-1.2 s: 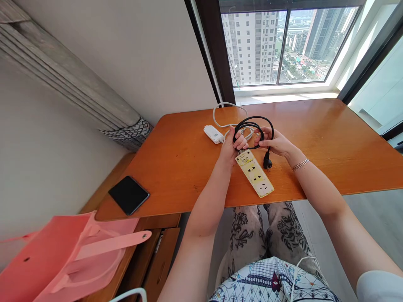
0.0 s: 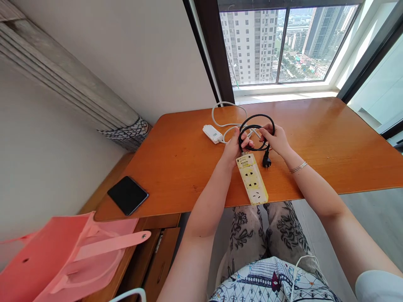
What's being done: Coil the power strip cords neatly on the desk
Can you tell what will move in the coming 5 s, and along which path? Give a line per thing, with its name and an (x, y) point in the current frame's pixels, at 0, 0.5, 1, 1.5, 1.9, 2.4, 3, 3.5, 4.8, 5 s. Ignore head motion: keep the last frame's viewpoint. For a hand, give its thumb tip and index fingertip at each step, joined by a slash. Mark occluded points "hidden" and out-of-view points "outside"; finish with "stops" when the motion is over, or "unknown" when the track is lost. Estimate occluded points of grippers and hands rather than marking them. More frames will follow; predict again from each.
yellowed power strip with black cord: (252, 179) (253, 176) (252, 176) (253, 170) (250, 161) (245, 158) (243, 163) (241, 163) (244, 160) (239, 158)
left hand: (236, 120)/(240, 139) (233, 123)/(238, 138) (235, 123)/(237, 138) (227, 123)/(231, 135) (214, 117)/(221, 133) (209, 116)/(216, 133) (208, 119)/(212, 135) (205, 118)/(211, 136) (214, 106)/(223, 124) (227, 103)/(233, 120)
right hand: (256, 128)/(261, 132) (258, 130)/(257, 131) (259, 128)/(259, 131) (261, 138)/(254, 138) (272, 146)/(262, 136) (278, 197)/(262, 189) (309, 129)/(308, 134) (338, 93)/(334, 97) (268, 122)/(266, 128) (275, 112)/(272, 117)

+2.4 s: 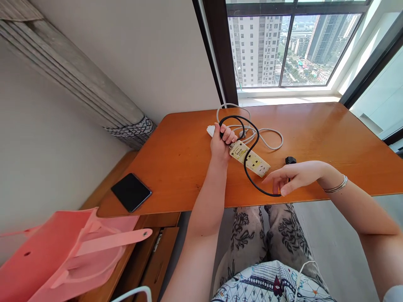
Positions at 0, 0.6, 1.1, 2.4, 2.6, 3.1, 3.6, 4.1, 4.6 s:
left hand: (215, 116)/(221, 133) (214, 120)/(218, 135) (212, 119)/(216, 136) (221, 108)/(228, 125) (234, 105)/(240, 121) (263, 113)/(261, 132) (264, 112)/(254, 131) (260, 111)/(254, 123) (261, 105)/(249, 123)
right hand: (282, 198)/(265, 191) (312, 132)/(311, 137) (342, 98)/(338, 102) (274, 124)/(271, 130) (282, 114)/(278, 120) (271, 109)/(264, 111) (269, 108)/(270, 103) (273, 107)/(271, 106) (272, 99)/(270, 105)

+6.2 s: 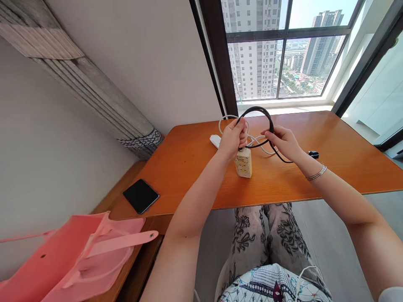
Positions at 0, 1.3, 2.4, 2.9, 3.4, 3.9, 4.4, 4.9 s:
yellowed power strip with black cord: (244, 162) (247, 159) (255, 169) stops
left hand: (249, 110)/(241, 129) (213, 111)/(222, 132) (232, 115)/(248, 134) (251, 118)/(259, 137) (267, 126)/(261, 144) (261, 120)/(257, 143) (266, 125)/(258, 149) (253, 116)/(246, 141)
right hand: (263, 132)/(261, 136) (278, 165)/(267, 159) (251, 163)/(250, 163) (256, 140)/(254, 133) (260, 138)/(254, 122) (281, 135)/(280, 121) (279, 132)/(279, 133) (274, 116)/(266, 130)

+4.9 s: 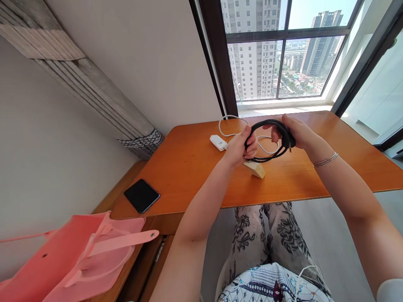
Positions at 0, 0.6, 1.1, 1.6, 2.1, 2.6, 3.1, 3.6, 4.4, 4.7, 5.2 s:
yellowed power strip with black cord: (254, 168) (254, 168) (253, 167) (255, 167) (255, 166) (256, 165) (255, 166) (245, 173) (243, 176) stops
left hand: (252, 116)/(245, 141) (249, 116)/(243, 140) (250, 113)/(245, 138) (251, 112)/(245, 137) (253, 115)/(245, 138) (249, 112)/(245, 137) (250, 115)/(244, 138) (244, 147)/(242, 156) (241, 161)/(239, 168) (244, 164)/(242, 164) (242, 164)/(244, 163)
right hand: (273, 116)/(266, 130) (274, 131)/(267, 127) (273, 132)/(265, 128) (274, 140)/(264, 126) (274, 137)/(268, 128) (277, 144)/(271, 130) (276, 136)/(268, 135) (256, 155)/(254, 157) (254, 175)/(249, 174) (256, 191)/(250, 174) (259, 182)/(250, 173)

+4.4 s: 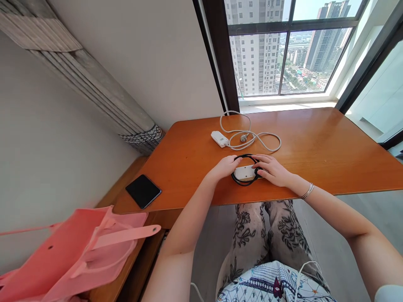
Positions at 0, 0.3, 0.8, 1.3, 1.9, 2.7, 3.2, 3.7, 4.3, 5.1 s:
yellowed power strip with black cord: (245, 173) (246, 173) (246, 173) (254, 169) (261, 162) (264, 158) (264, 157) (264, 156) (265, 150) (315, 123)
left hand: (242, 158)/(241, 164) (245, 161)/(244, 160) (244, 160)/(246, 160) (246, 178)/(247, 166) (252, 167)/(245, 159) (253, 160)/(248, 156) (253, 159)/(250, 156) (251, 154)/(249, 154) (254, 151)/(249, 152) (257, 154)/(256, 154)
right hand: (256, 172)/(251, 171) (258, 188)/(252, 171) (260, 179)/(252, 170) (261, 171)/(256, 163) (270, 162)/(263, 152) (273, 154)/(270, 146) (279, 151)/(269, 142) (275, 153)/(267, 142) (277, 148)/(274, 142) (321, 121)/(325, 120)

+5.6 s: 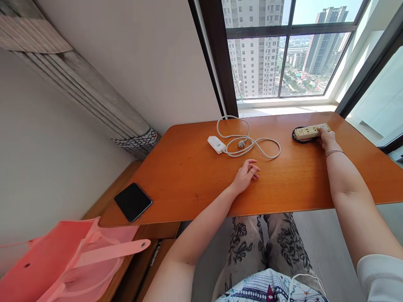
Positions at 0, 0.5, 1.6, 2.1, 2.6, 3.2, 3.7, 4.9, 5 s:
left hand: (258, 166)/(256, 164) (260, 169)/(257, 164) (252, 165)/(250, 160) (238, 157)/(237, 153) (245, 148)/(244, 141) (244, 151)/(246, 150) (267, 161)/(268, 162) (207, 123)/(208, 128) (189, 118)/(190, 124)
right hand: (317, 128)/(321, 127) (318, 131)/(325, 129) (269, 162)/(267, 156) (262, 178)/(260, 175) (260, 188)/(254, 185) (264, 168)/(258, 166) (286, 143)/(284, 138) (331, 131)/(328, 134) (351, 131)/(344, 133)

